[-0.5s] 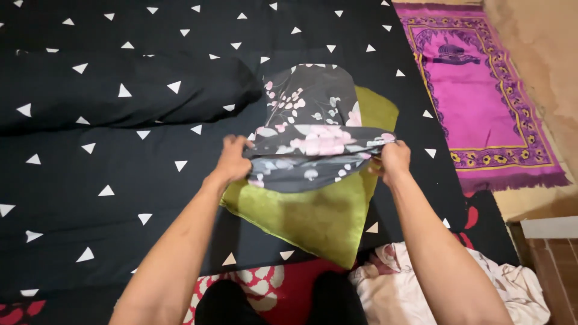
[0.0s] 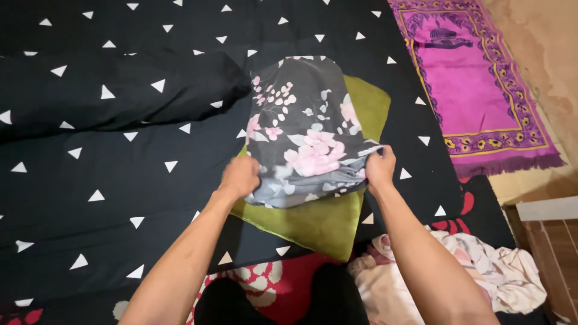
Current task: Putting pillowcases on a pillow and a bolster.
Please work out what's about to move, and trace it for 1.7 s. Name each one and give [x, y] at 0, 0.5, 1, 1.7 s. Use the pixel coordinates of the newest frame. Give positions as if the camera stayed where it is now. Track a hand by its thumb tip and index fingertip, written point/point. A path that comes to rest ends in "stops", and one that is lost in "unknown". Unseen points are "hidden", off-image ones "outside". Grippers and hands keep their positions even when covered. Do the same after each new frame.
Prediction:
left hand: [255, 179]/[257, 177] [242, 152]/[239, 146] [235, 193]/[231, 185] [242, 156]/[279, 158]
right hand: [372, 150]/[372, 147] [376, 156]/[373, 161] [364, 192]/[360, 182] [372, 179]/[357, 195]

